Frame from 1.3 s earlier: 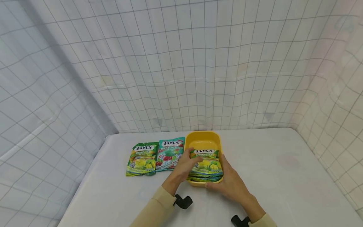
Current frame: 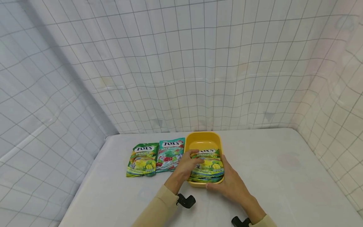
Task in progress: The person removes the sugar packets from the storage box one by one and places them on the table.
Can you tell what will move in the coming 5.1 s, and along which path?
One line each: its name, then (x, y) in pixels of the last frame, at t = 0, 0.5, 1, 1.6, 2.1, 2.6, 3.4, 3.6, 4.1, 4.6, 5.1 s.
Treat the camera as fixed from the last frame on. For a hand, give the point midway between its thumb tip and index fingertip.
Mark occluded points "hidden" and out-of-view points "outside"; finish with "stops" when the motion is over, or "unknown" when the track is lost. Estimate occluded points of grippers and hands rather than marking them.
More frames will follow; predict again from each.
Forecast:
green Fox's candy packet: (206, 164) (206, 162) (206, 163) (205, 160) (203, 158) (196, 159) (183, 163) (179, 164) (171, 167) (167, 171) (164, 176)
left hand: (196, 155) (194, 152) (195, 154) (194, 153) (191, 151) (183, 154) (171, 157) (167, 158) (159, 161) (155, 165) (152, 170)

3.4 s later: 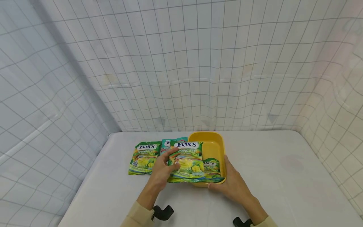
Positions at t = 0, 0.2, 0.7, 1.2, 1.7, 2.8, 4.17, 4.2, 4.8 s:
green Fox's candy packet: (186, 162) (182, 163) (174, 167) (170, 170) (167, 175) (171, 185) (173, 188) stops
left hand: (173, 156) (169, 157) (161, 160) (158, 164) (154, 169) (158, 180) (149, 176) (149, 176) (151, 169)

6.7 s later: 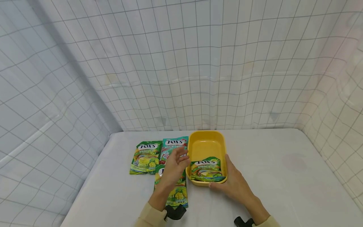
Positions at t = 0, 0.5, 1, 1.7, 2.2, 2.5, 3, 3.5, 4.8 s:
left hand: (182, 152) (188, 153) (192, 158) (198, 158) (197, 158) (196, 157) (199, 158) (199, 158) (201, 160)

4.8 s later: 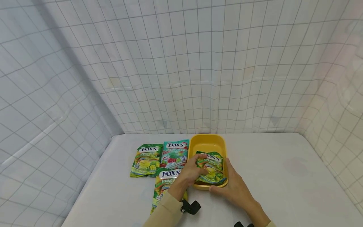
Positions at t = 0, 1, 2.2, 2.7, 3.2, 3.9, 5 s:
green Fox's candy packet: (210, 168) (204, 163) (190, 167) (178, 168) (172, 170) (159, 171) (141, 181)
left hand: (202, 163) (193, 160) (178, 163) (166, 165) (162, 166) (148, 168) (131, 176)

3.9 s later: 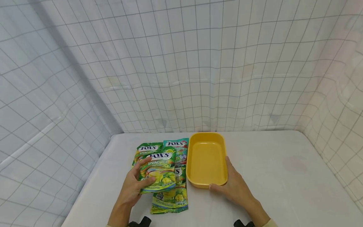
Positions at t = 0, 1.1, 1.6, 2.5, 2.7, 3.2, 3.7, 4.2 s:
green Fox's candy packet: (158, 170) (141, 180) (140, 187) (138, 191) stops
left hand: (148, 167) (131, 176) (130, 182) (129, 185) (130, 186) (131, 190) (129, 182) (134, 178)

